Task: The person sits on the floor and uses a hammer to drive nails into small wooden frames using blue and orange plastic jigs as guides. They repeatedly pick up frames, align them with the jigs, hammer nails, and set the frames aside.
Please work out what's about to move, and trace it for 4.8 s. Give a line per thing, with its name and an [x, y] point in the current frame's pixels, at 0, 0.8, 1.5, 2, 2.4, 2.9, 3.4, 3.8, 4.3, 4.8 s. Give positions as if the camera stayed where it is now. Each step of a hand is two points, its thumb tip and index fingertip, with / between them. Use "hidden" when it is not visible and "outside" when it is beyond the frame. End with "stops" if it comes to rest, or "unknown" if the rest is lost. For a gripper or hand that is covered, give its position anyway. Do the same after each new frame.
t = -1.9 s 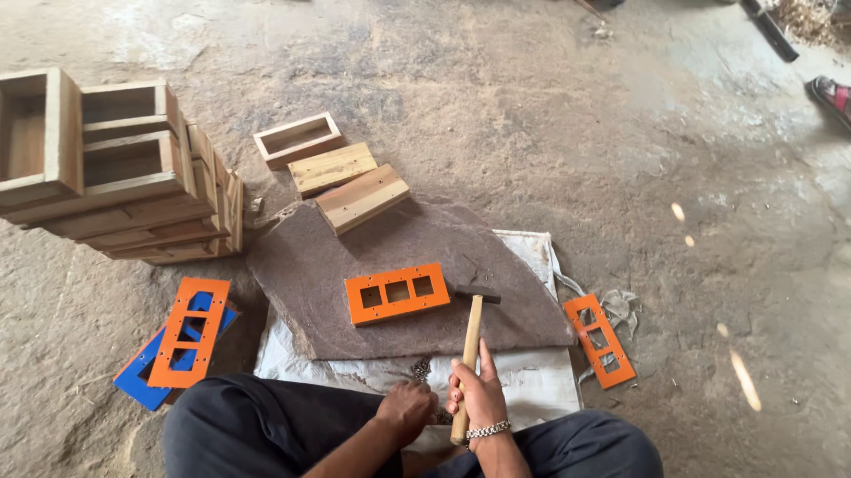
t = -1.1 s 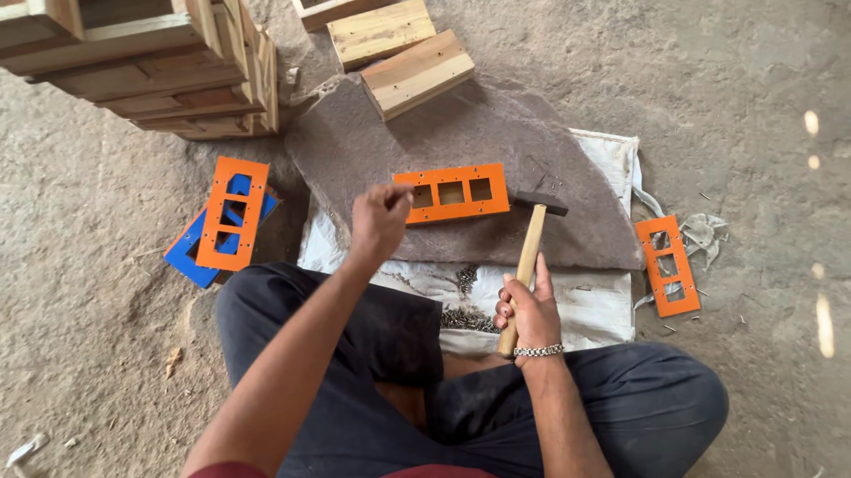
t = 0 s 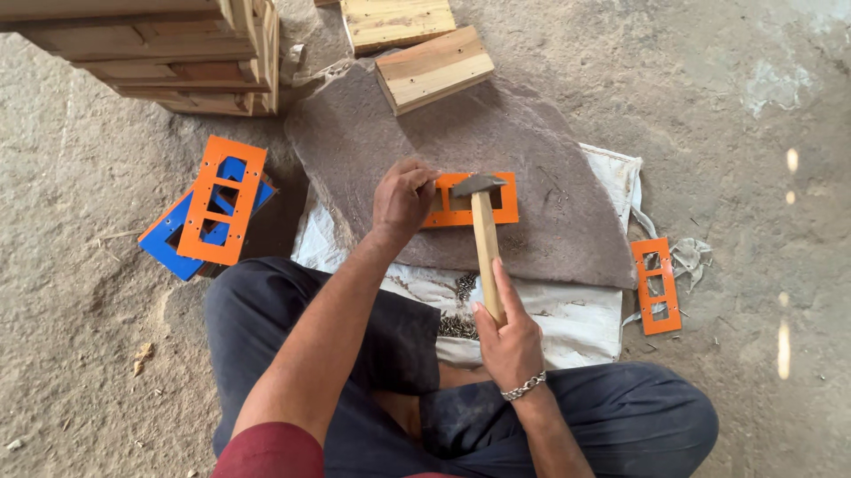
wooden-handled hammer: [485, 239] [476, 213] [473, 223] [739, 349] [499, 204] [531, 270] [506, 287] [513, 277] stops
wooden box with orange plate: [460, 200] [460, 200] [460, 200] [460, 200] [460, 200] [469, 198] [611, 214] [711, 389] [697, 388] [697, 388]
open wooden box frame: [433, 69] [433, 69] [433, 69] [433, 69] [433, 69] [433, 69] [433, 69] [433, 69] [427, 60] [452, 123]
left hand: [431, 178]/[437, 170] [432, 181]/[414, 136] [432, 182]/[413, 134] [411, 168]/[406, 138] [411, 161]/[416, 150] [435, 201]/[431, 159] [579, 244]/[566, 192] [709, 399]/[722, 328] [416, 83]/[387, 19] [410, 161]/[415, 140]
right hand: [476, 304]/[502, 257] [470, 281]/[491, 234] [472, 285]/[489, 237] [548, 287]/[562, 284] [480, 274]/[503, 233] [491, 308]/[532, 276] [470, 298]/[496, 284] [484, 297]/[505, 285] [475, 292]/[499, 279] [480, 290]/[509, 274]

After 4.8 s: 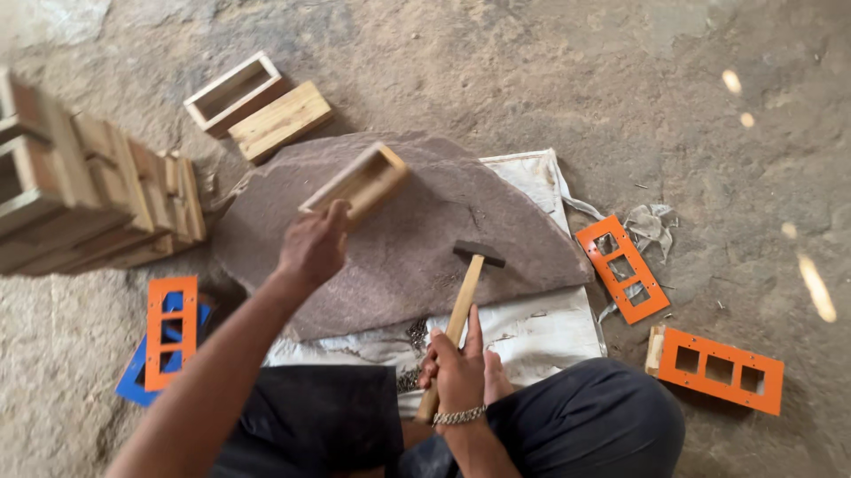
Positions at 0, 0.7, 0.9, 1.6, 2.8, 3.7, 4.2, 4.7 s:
wooden-handled hammer: [460, 309] [444, 300] [444, 300] [458, 298] [445, 328] [445, 328] [445, 328] [448, 307]
open wooden box frame: [355, 190] [346, 265] stops
orange three-hole plate: [172, 332] [168, 325] [169, 328] [265, 284] [337, 271] stops
left hand: [340, 234]/[339, 214] [207, 328]/[164, 315] [212, 339]/[161, 327] [275, 319]/[260, 275] [332, 311]/[296, 245] [322, 310]/[307, 259] [341, 300]/[326, 287] [355, 311]/[339, 300]
right hand: [435, 335]/[471, 306] [436, 327]/[467, 288] [439, 324]/[462, 286] [442, 332]/[480, 304] [414, 287]/[393, 213] [421, 277]/[382, 219] [398, 290]/[423, 211] [436, 311]/[470, 256]

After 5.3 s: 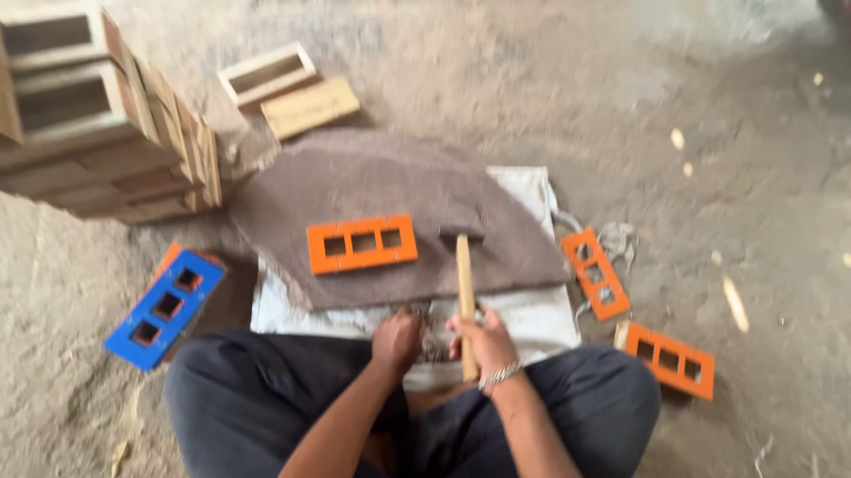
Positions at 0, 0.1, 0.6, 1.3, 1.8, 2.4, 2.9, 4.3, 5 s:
wooden-handled hammer: [465, 285] [461, 286] [457, 283] [456, 284] [455, 283] [427, 251] [420, 247] [596, 272] [462, 270]
left hand: [425, 324]/[424, 323] [424, 322]/[423, 322] [418, 320]/[419, 318] [379, 224]/[380, 217] [388, 231]/[388, 226] [390, 230]/[389, 218] [390, 229]/[375, 205] [372, 215]/[363, 199] [365, 227]/[354, 194]
right hand: [456, 318]/[464, 302] [450, 316]/[455, 304] [441, 313]/[448, 302] [441, 324]/[449, 310] [454, 316]/[452, 307] [438, 316]/[454, 272] [433, 309]/[443, 267] [467, 302]/[471, 289] [462, 318]/[487, 278]

